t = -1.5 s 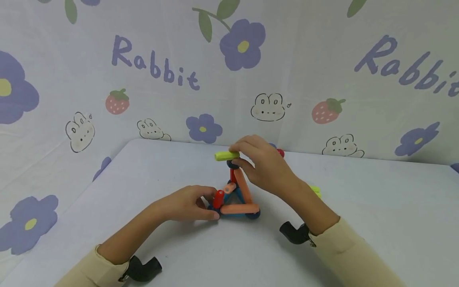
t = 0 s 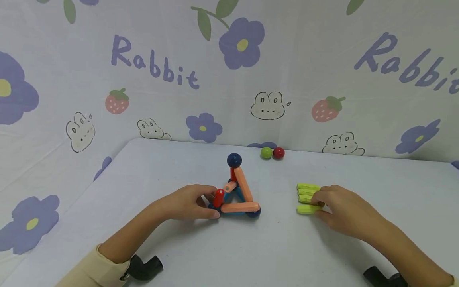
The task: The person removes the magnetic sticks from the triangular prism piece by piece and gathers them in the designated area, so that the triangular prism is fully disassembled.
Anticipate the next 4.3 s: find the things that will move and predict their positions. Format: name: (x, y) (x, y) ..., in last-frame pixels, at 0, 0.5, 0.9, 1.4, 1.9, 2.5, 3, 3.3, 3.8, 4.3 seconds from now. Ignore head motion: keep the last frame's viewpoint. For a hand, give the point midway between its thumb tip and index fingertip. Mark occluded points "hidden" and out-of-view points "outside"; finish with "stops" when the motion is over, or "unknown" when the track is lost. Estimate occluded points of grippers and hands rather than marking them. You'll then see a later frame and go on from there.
right hand: (310, 205) (314, 206) (314, 205) (313, 203) (313, 201) (314, 204) (313, 203) (313, 204) (295, 196) (244, 206)

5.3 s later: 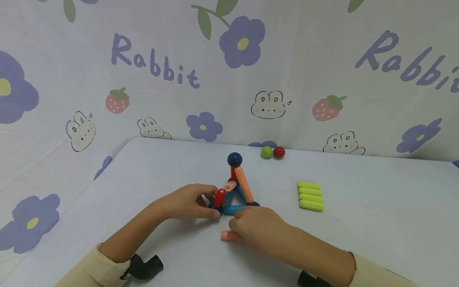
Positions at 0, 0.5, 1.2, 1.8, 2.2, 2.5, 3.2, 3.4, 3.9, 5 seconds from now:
long orange magnetic stick: (237, 236) (293, 240) (358, 205) (350, 187) (350, 185) (350, 185) (354, 185) stops
long orange magnetic stick: (230, 186) (230, 186) (230, 186) (230, 186) (230, 186) (230, 186) (230, 186) hidden hidden (258, 189)
right hand: (237, 229) (291, 232) (351, 202) (340, 184) (336, 183) (334, 181) (241, 187) (233, 193) (237, 193) (267, 191)

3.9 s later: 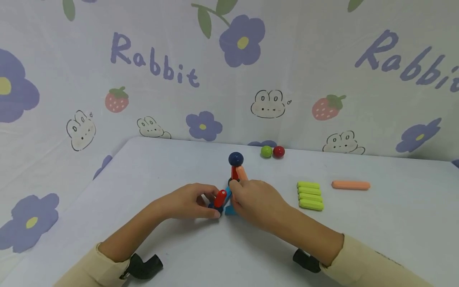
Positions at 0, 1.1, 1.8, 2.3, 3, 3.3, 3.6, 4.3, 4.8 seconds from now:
long orange magnetic stick: hidden (258, 188) (289, 191) (305, 192) (346, 187) (359, 193) (357, 195) (352, 191) (357, 191)
right hand: (237, 193) (266, 190) (292, 192) (305, 190) (342, 185) (356, 192) (357, 191) (353, 187) (280, 173)

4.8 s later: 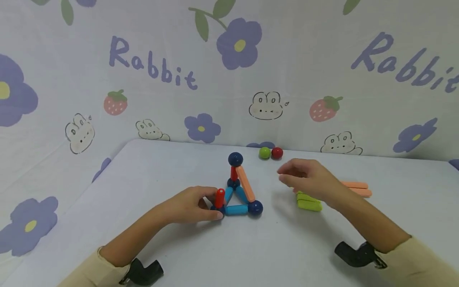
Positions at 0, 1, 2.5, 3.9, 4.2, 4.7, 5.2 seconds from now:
long orange magnetic stick: (245, 184) (247, 186) (278, 215) (316, 194) (340, 195) (344, 204) (343, 199)
right hand: (278, 174) (242, 165) (267, 211) (304, 194) (328, 194) (336, 199) (338, 195)

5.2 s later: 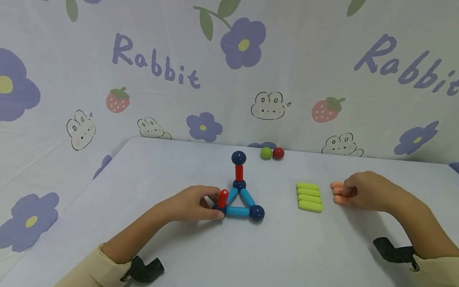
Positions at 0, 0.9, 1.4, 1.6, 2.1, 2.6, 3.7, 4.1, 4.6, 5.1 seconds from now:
long orange magnetic stick: (345, 200) (349, 197) (349, 198) (349, 198) (353, 198) (360, 199) stops
short red magnetic stick: (223, 199) (223, 199) (223, 199) (223, 199) (223, 199) (223, 199) (227, 209) (237, 203) (250, 199) (271, 202)
right hand: (339, 195) (339, 184) (341, 189) (341, 189) (319, 181) (265, 184) (227, 209) (233, 201) (248, 198) (268, 198)

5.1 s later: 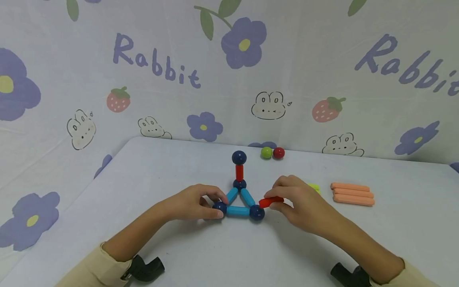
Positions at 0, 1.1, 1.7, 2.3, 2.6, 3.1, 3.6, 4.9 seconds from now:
short red magnetic stick: (271, 202) (308, 209) (313, 216) (310, 212) (310, 211) (308, 211) (314, 213) (314, 213)
dark blue magnetic ball: (239, 158) (239, 158) (239, 158) (239, 158) (239, 158) (239, 158) (239, 158) (256, 141)
right hand: (268, 198) (302, 206) (310, 213) (309, 209) (308, 208) (303, 206) (256, 166) (252, 143)

